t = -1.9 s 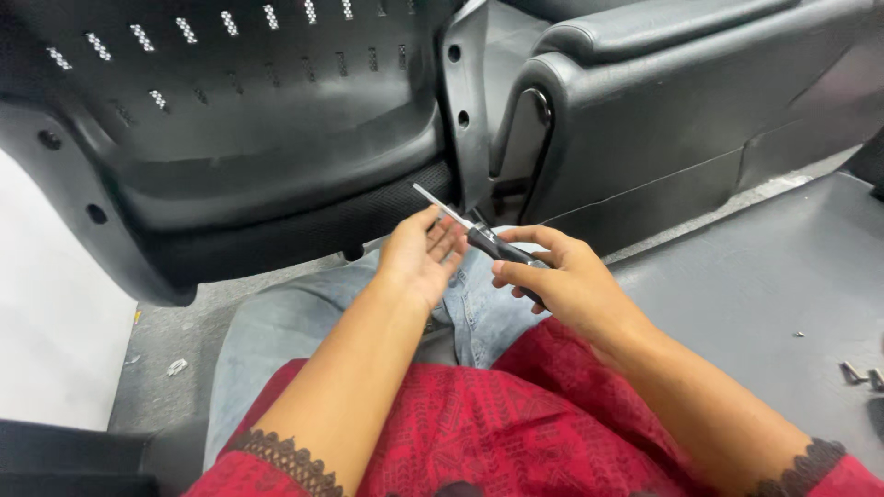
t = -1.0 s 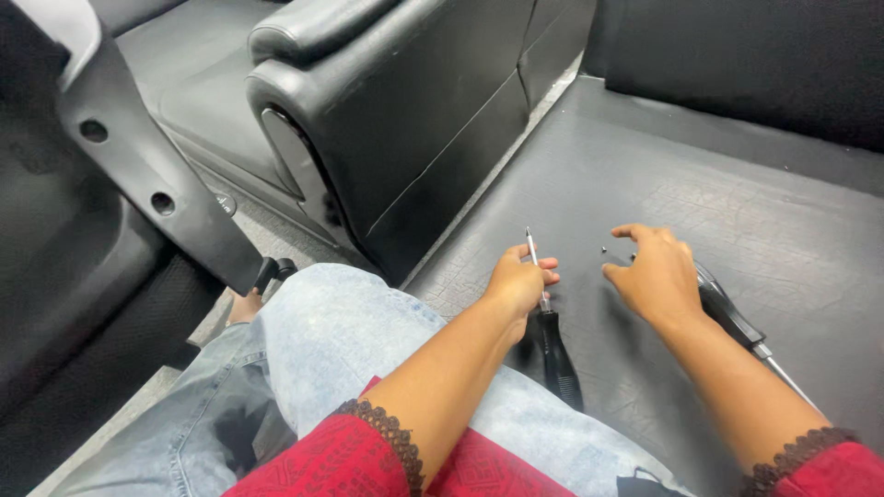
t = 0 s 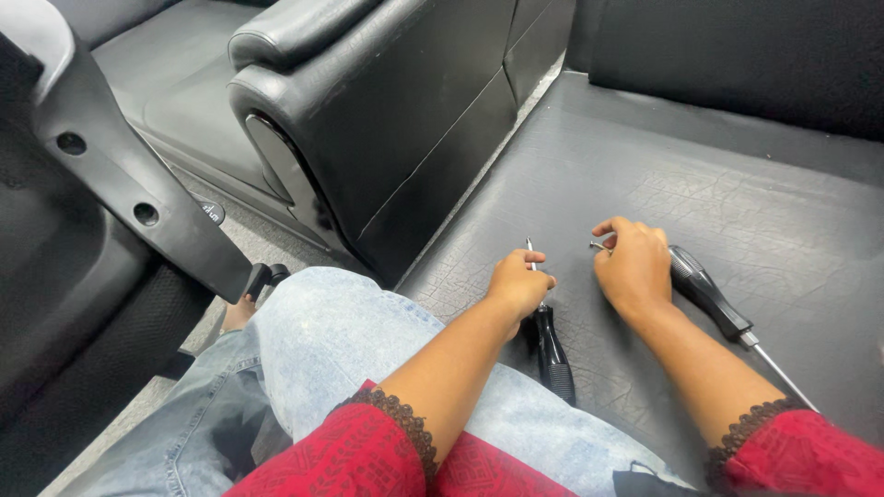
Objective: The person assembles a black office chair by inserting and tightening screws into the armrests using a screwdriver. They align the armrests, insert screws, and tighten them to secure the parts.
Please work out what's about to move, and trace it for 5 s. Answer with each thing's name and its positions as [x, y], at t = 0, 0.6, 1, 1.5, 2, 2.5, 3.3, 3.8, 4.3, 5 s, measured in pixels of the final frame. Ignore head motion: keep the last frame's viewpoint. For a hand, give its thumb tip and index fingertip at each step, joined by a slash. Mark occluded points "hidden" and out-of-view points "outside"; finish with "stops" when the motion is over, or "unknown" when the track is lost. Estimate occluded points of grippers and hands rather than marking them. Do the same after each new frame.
black-handled screwdriver: [544, 322] [513, 351] [513, 351] [513, 351] [513, 351] [513, 351] [513, 351] hidden hidden hidden
small metal screw: [598, 244] [507, 265] [381, 274] [208, 388] [203, 396] [207, 378] [1, 337] outside outside outside
black office chair: [55, 248] [55, 248] [55, 248] outside outside outside outside outside outside outside
left hand: [552, 282]/[541, 258] [473, 267]/[459, 248] [110, 301]/[186, 313] [34, 347]/[91, 368] [44, 368]/[76, 403] [36, 405]/[72, 403] [30, 478]/[66, 459] [17, 487]/[74, 457] outside outside
right hand: [606, 252]/[599, 236] [512, 268]/[507, 248] [400, 272]/[403, 256] [261, 357]/[269, 338] [259, 363]/[262, 346] [255, 348]/[266, 329] [127, 271]/[121, 247] [23, 241]/[11, 221] [23, 222]/[78, 131] [2, 226]/[88, 170]

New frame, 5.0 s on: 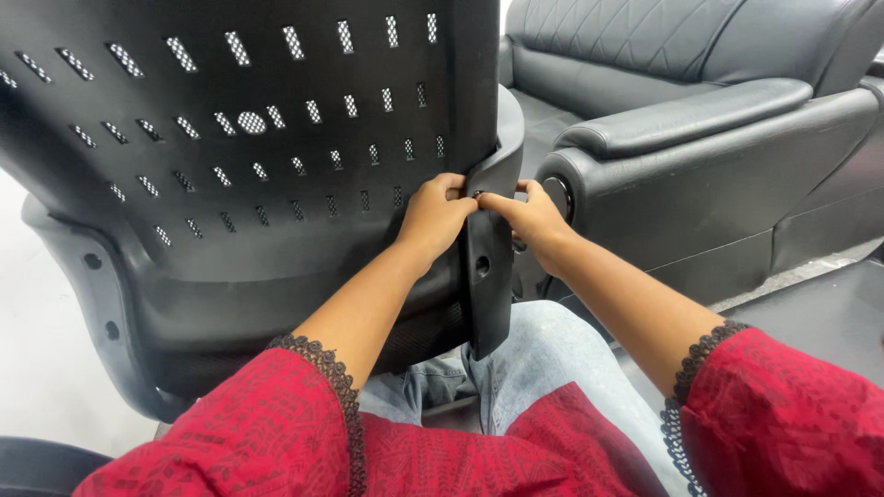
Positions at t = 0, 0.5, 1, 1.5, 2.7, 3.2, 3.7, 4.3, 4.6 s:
small metal screw: [478, 196] hidden hidden hidden hidden [450, 229] stops
black office chair: [293, 210] [270, 225] [268, 225] [269, 222] [263, 226] [265, 225] stops
left hand: [473, 200]/[471, 185] [461, 223]/[457, 209] [460, 219]/[445, 209] [458, 223]/[442, 217] [446, 227]/[429, 208] [444, 225]/[439, 222] [439, 228]/[428, 221] [441, 228]/[429, 225] [444, 225]/[432, 229]
right hand: [482, 198]/[503, 187] [473, 223]/[474, 209] [463, 213]/[467, 213] [461, 212]/[506, 204] [438, 158]/[453, 134] [444, 223]/[454, 101] [460, 216]/[474, 215] [461, 216]/[465, 210] [463, 224]/[483, 224]

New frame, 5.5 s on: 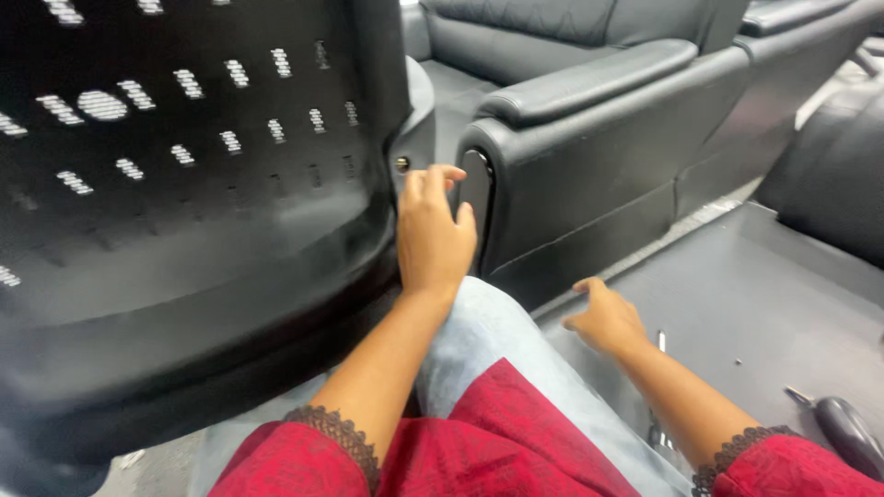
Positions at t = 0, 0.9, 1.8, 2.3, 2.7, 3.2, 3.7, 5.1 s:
black-handled screwdriver: [660, 421] [647, 363] [445, 250] [435, 264] [433, 265] [428, 270] [414, 263] [426, 243]
small metal screw: [403, 163] [403, 163] [403, 163] [403, 163] [384, 185] [384, 188] [377, 189] [379, 179]
black office chair: [173, 207] [173, 207] [161, 230] [182, 136] [170, 111] [165, 120] [156, 117] [164, 115]
left hand: [465, 207]/[457, 179] [613, 302]/[615, 282] [388, 179]/[390, 162] [378, 168]/[371, 101] [373, 169]/[368, 97] [380, 167]/[385, 103] [367, 177]/[371, 104] [362, 164]/[367, 105]
right hand: [561, 326]/[578, 285] [630, 377]/[648, 352] [442, 251]/[432, 233] [433, 280]/[426, 250] [432, 281]/[419, 248] [415, 272]/[418, 242] [411, 304]/[416, 263] [427, 257]/[436, 243]

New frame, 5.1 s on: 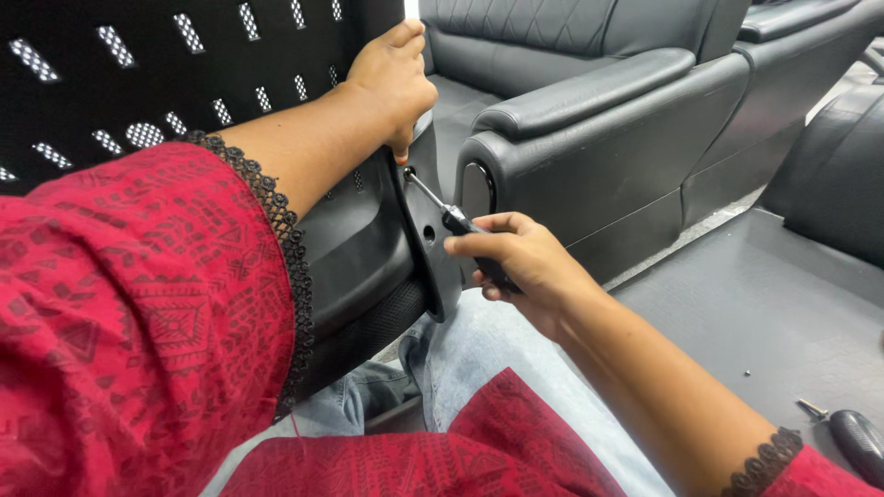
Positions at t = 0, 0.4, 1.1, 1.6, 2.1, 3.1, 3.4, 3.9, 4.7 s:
right hand: [458, 243]/[466, 231] [471, 237]/[474, 207] [475, 242]/[461, 225] [492, 255]/[501, 213] [448, 251]/[462, 232] [476, 254]/[486, 237] [488, 236]/[474, 253] [472, 254]/[481, 252] [480, 260]/[494, 230]

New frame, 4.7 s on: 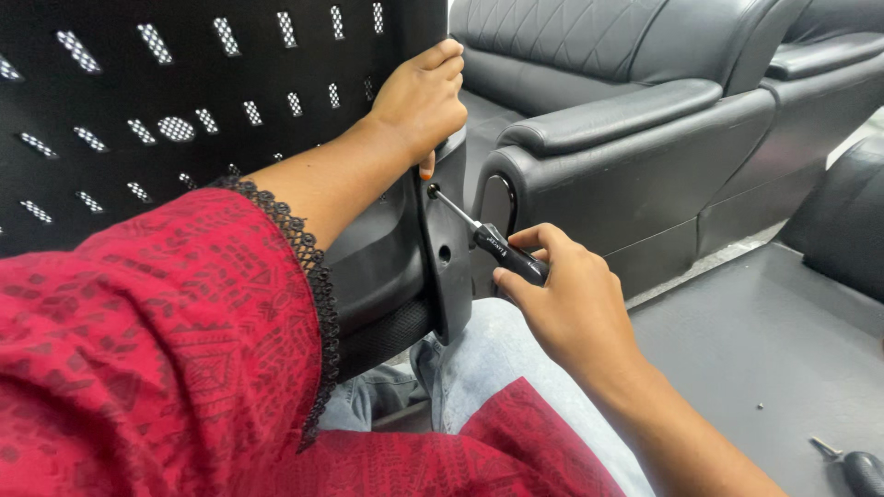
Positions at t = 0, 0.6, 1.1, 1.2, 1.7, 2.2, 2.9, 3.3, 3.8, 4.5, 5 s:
black-handled screwdriver: [490, 240] [491, 246] [496, 247] [489, 250] [487, 254] [478, 251] [488, 239] [473, 255] [466, 249] [479, 246] [490, 242]
right hand: [503, 277]/[517, 249] [496, 278]/[509, 261] [504, 283]/[528, 267] [499, 272]/[502, 283] [487, 309]/[517, 271] [502, 259]/[490, 284] [499, 283]/[523, 265] [499, 263]/[486, 292] [489, 255]/[473, 280] [483, 281]/[496, 278] [499, 275]/[508, 275]

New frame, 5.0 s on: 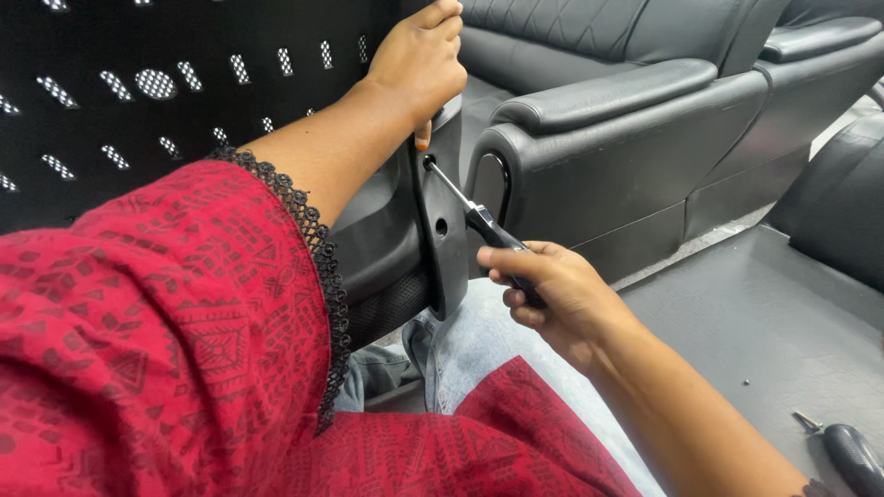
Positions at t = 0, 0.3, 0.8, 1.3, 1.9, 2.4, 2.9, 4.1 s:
black office chair: [225, 104] [222, 102] [220, 103] [223, 109] [224, 108] [223, 109] [209, 95] [214, 89]
left hand: [408, 139]/[423, 80] [409, 139]/[422, 78] [405, 136]/[425, 82] [410, 145]/[429, 91] [406, 146]/[425, 90] [407, 141]/[428, 91] [419, 155]/[422, 119] [427, 146]/[428, 103]
right hand: [494, 257]/[503, 257] [503, 264]/[533, 232] [530, 218]/[514, 248] [487, 252]/[493, 235] [480, 272]/[502, 230] [509, 225]/[497, 246] [475, 286]/[477, 250] [475, 271]/[508, 239]

